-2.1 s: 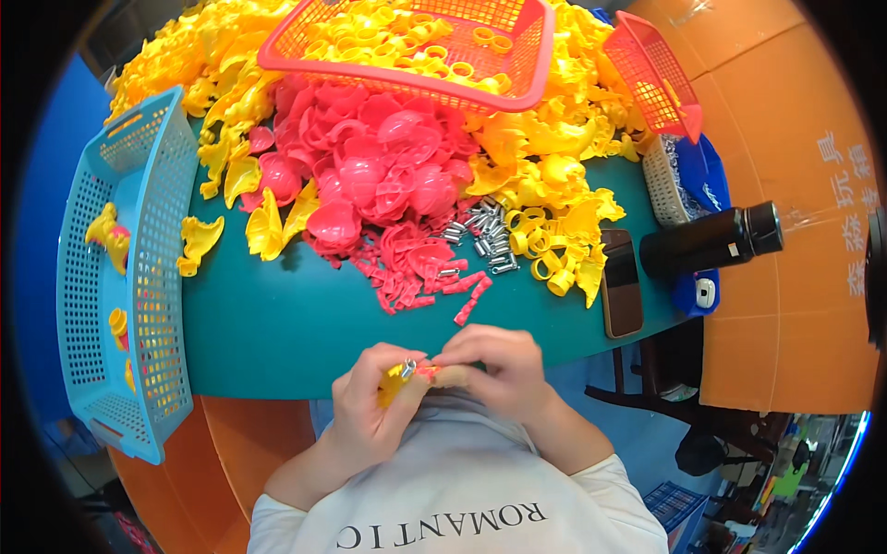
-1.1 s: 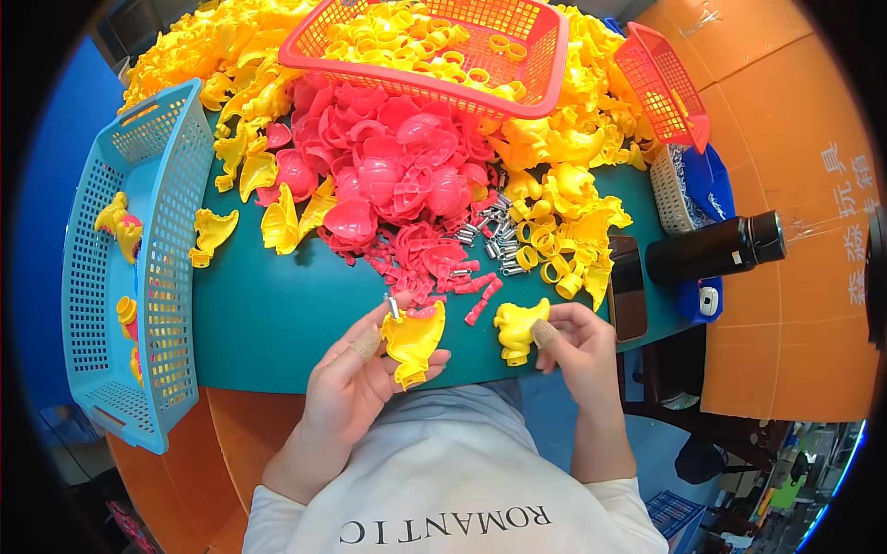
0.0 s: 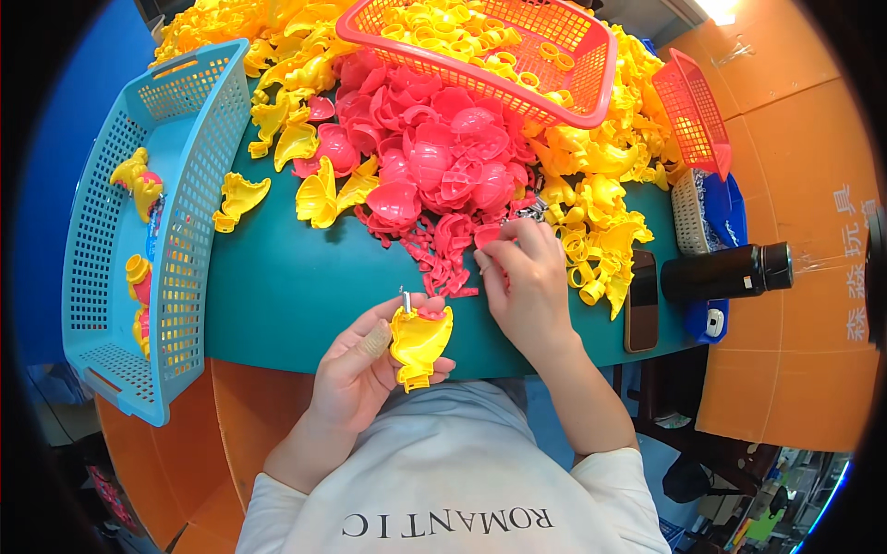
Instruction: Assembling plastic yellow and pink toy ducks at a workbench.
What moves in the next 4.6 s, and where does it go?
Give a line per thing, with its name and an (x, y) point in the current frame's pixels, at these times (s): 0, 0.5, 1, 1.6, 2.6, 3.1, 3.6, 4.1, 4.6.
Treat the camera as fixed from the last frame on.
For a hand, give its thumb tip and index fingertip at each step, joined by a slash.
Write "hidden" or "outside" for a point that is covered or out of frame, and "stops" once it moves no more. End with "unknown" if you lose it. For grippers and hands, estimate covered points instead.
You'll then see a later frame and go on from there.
yellow duck body shell with metal pin: (420, 343) (441, 330) (465, 305) (461, 295) (468, 308) (473, 307) (466, 315) (465, 327) (499, 326)
round pink belly piece: (489, 238) (513, 297) (472, 325) (452, 330) (473, 329) (473, 328) (442, 322) (436, 328) (475, 330)
left hand: (377, 321)/(417, 296) (400, 307)/(439, 280) (439, 304)/(459, 270) (428, 290)/(455, 265) (441, 300)/(473, 273) (446, 303)/(473, 278) (437, 315)/(459, 271) (419, 306)/(452, 297) (471, 321)/(480, 291)
right hand: (483, 258)/(492, 252) (549, 278)/(526, 279) (493, 319)/(490, 312) (472, 334)/(470, 318) (491, 331)/(492, 317) (488, 330)/(487, 322) (508, 364)/(516, 320) (541, 374)/(550, 307) (532, 421)/(561, 297)

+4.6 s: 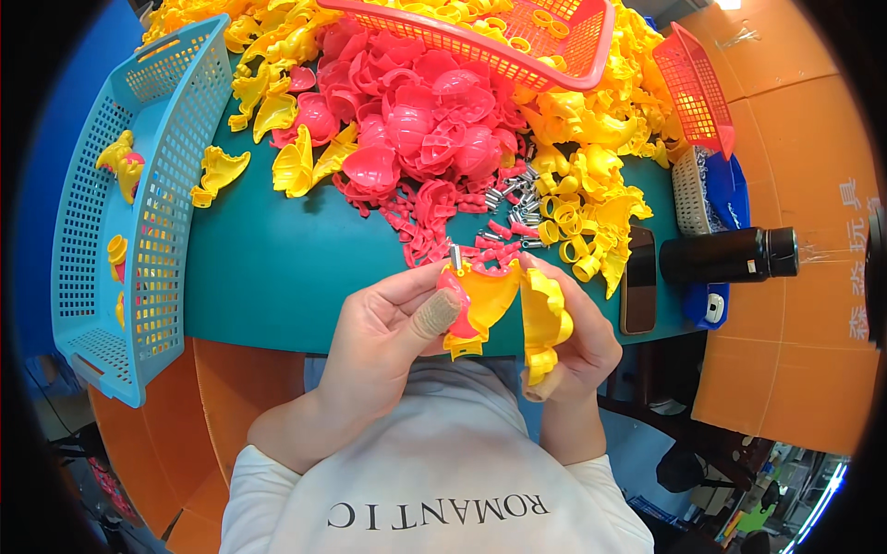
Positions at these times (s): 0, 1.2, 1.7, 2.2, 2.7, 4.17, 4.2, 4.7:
yellow duck body shell with metal pin: (481, 301) (453, 305) (468, 331) (491, 338) (498, 332) (461, 312) (464, 309) (575, 300)
matching yellow duck half shell: (542, 321) (515, 315) (518, 334) (521, 343) (524, 336) hidden hidden hidden
round pink belly piece: (455, 305) (470, 301) (499, 342) (497, 360) (497, 355) hidden hidden hidden
left hand: (449, 294)/(462, 264) (476, 306)/(475, 256) (470, 351)/(484, 285) (465, 365)/(483, 297) (482, 365)/(492, 291) (466, 356)/(453, 281) (468, 355)/(454, 277) (536, 336)/(548, 258)
right hand: (515, 406)/(549, 270) (490, 387)/(529, 277) (498, 418)/(531, 306) (519, 400)/(514, 304) (505, 383)/(524, 300) (549, 249)/(557, 238) (549, 253)/(558, 242) (531, 348)/(559, 284)

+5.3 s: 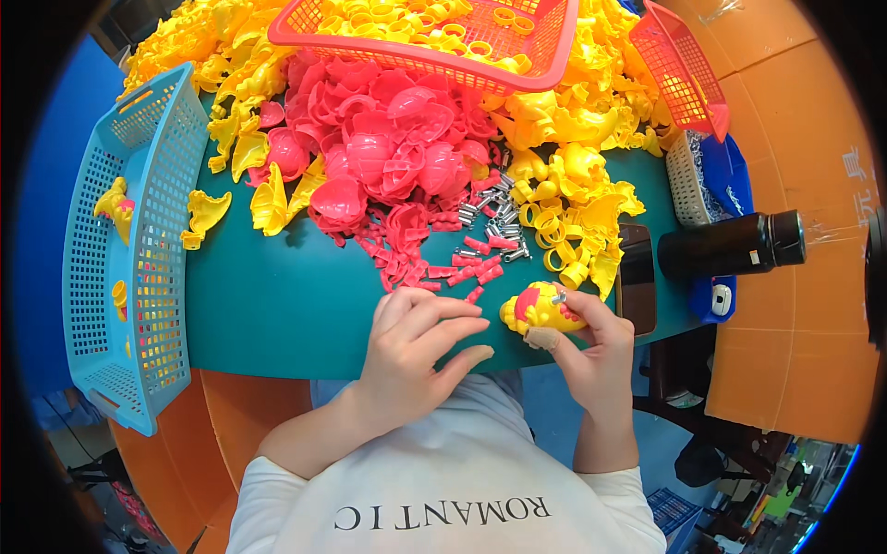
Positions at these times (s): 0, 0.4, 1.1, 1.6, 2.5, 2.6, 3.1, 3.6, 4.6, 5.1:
yellow duck body shell with metal pin: (543, 310) (519, 334) (120, 272) stops
curved yellow duck half shell: (204, 217) (204, 217) (204, 217) (204, 217) (204, 217) (204, 217) (214, 250) (257, 263) (273, 293) (271, 282)
curved yellow duck half shell: (269, 204) (269, 204) (269, 204) (269, 204) (269, 204) (269, 204) (248, 185) (237, 209) (257, 239) (250, 241)
pink dome-shaped shell: (286, 152) (286, 152) (286, 152) (286, 152) (286, 152) (286, 152) (272, 177) (214, 209) stops
left hand: (478, 354)/(480, 329) (503, 368)/(524, 317) (141, 285)/(101, 273) (484, 355)/(490, 288) (336, 287)/(327, 258) (321, 260)/(312, 229) (315, 259)/(304, 206) (244, 213)/(222, 186) (241, 238)/(232, 227) (286, 268)/(235, 230)
right hand: (536, 337)/(551, 294) (515, 363)/(529, 319) (512, 293)/(543, 231) (512, 299)/(529, 241) (515, 263)/(539, 215) (516, 261)/(538, 214) (530, 252)/(530, 227) (334, 331)/(313, 299) (289, 172)/(289, 166) (464, 202)/(468, 200)

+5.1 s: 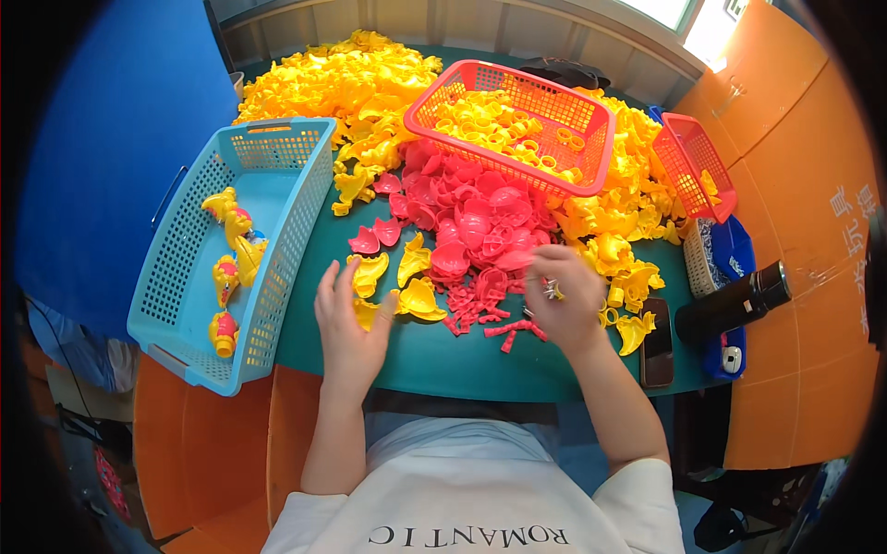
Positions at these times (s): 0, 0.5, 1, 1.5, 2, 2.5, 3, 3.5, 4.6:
light blue plastic basket: (236, 253) (236, 253) (236, 253) (236, 253) (236, 253) (236, 253) (238, 255) (208, 285) (200, 221)
curved yellow duck half shell: (367, 314) (375, 334) (409, 344) hidden hidden hidden (404, 333) (404, 333) hidden
curved yellow duck half shell: (367, 274) (378, 271) (404, 285) (399, 282) (406, 283) (387, 275) (387, 275) (387, 275) hidden
pink dome-shaped shell: (387, 231) (387, 231) (387, 231) (390, 237) (391, 222) (437, 220) hidden hidden hidden
bunch of yellow duck shells: (340, 94) (340, 94) (340, 94) (340, 94) (340, 94) (340, 94) (340, 94) (340, 94) (316, 111)
left hand: (392, 301)/(356, 263) (416, 309)/(382, 229) (429, 309)/(369, 239) (459, 335)/(437, 302) (458, 335)/(440, 304) (442, 351)/(416, 316) (188, 350)/(190, 337) (160, 382)/(166, 373) (274, 81)/(255, 91)
right hand: (533, 270)/(537, 267) (484, 272)/(481, 255) (412, 252)/(391, 248) (426, 248)/(414, 253) (426, 240)/(400, 242) (479, 248)/(451, 231) (320, 150)/(344, 126) (291, 226)/(285, 198) (363, 302)/(336, 273)

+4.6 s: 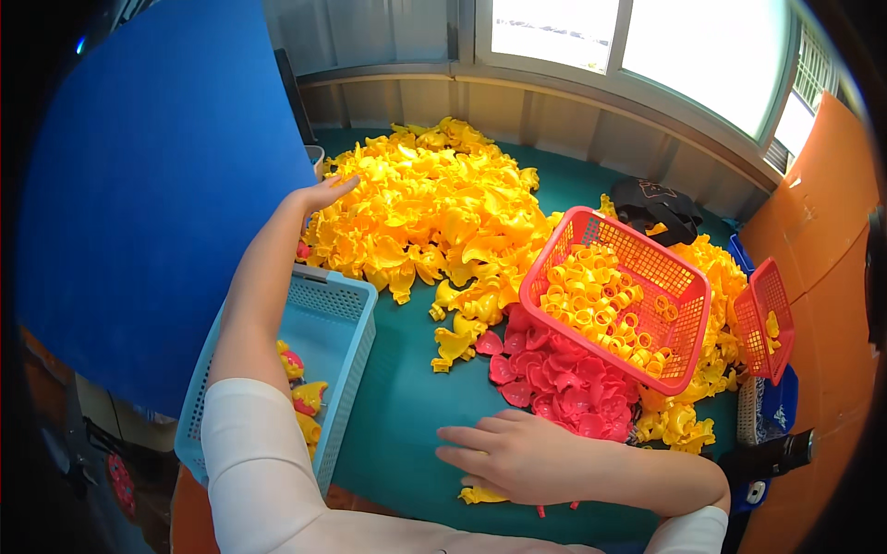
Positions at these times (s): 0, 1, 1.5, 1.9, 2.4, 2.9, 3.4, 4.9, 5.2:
light blue plastic basket: (294, 377) (287, 391) (317, 401) (319, 385) (305, 392) (325, 371) (333, 368) stops
bunch of yellow duck shells: (409, 222) (440, 302) (452, 363) (447, 359) (450, 379) (466, 407) stops
left hand: (363, 179)/(338, 177) (482, 252)/(442, 234) (442, 211)/(420, 215) (427, 247)/(389, 257) (498, 331)/(466, 315) (448, 330)/(440, 314) outside (513, 531)/(524, 526) (493, 526)/(507, 514)
right hand: (470, 485)/(446, 455) (357, 468)/(322, 444) (339, 481)/(327, 465) (332, 478)/(328, 470) (336, 475)/(326, 457) (367, 437)/(355, 414) (591, 542)/(592, 519) (563, 529)/(569, 518) (537, 518)/(540, 507)

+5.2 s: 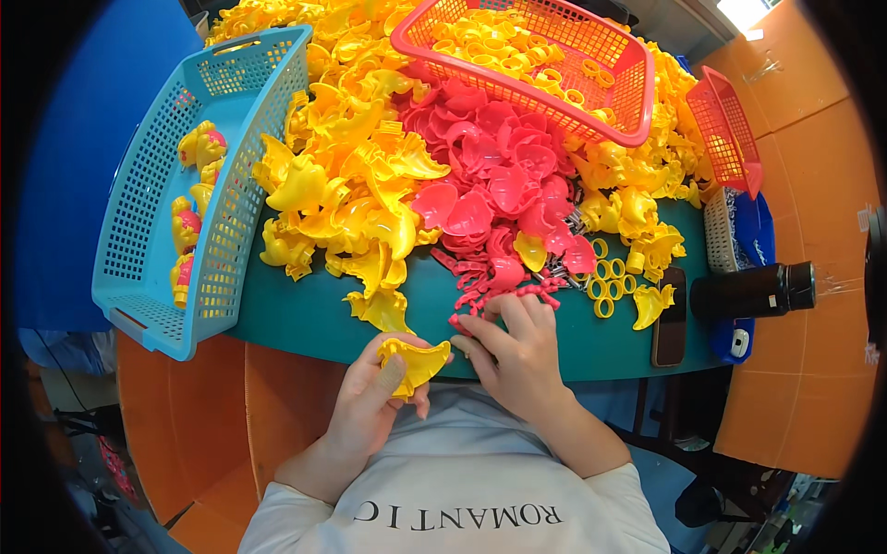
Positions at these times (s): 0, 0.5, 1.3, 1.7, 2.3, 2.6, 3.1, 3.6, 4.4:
yellow duck half shell: (413, 363) (454, 356) (491, 345) (484, 365) (505, 364) (513, 361) (505, 364) (508, 364) (518, 353)
small pink ridged strip: (457, 323) (499, 382) (515, 330) (518, 359) (526, 355) (535, 356) (530, 362) (532, 361) hidden
small metal pin: hidden hidden hidden hidden (587, 282) (536, 341) (521, 349) (525, 347) (535, 333)
left hand: (395, 354)/(419, 339) (444, 359)/(455, 326) (504, 345)/(504, 325) (505, 365)/(498, 348) (500, 350)/(514, 331) (513, 352)/(525, 338) (512, 355)/(520, 343) (513, 356)/(523, 344) (521, 359)/(532, 318)
right hand: (466, 346)/(465, 326) (501, 390)/(503, 380) (520, 351)/(520, 332) (517, 370)/(524, 352) (594, 290)/(595, 281) (555, 340)/(543, 333) (532, 350)/(523, 342) (534, 346)/(529, 339) (542, 336)/(519, 326)

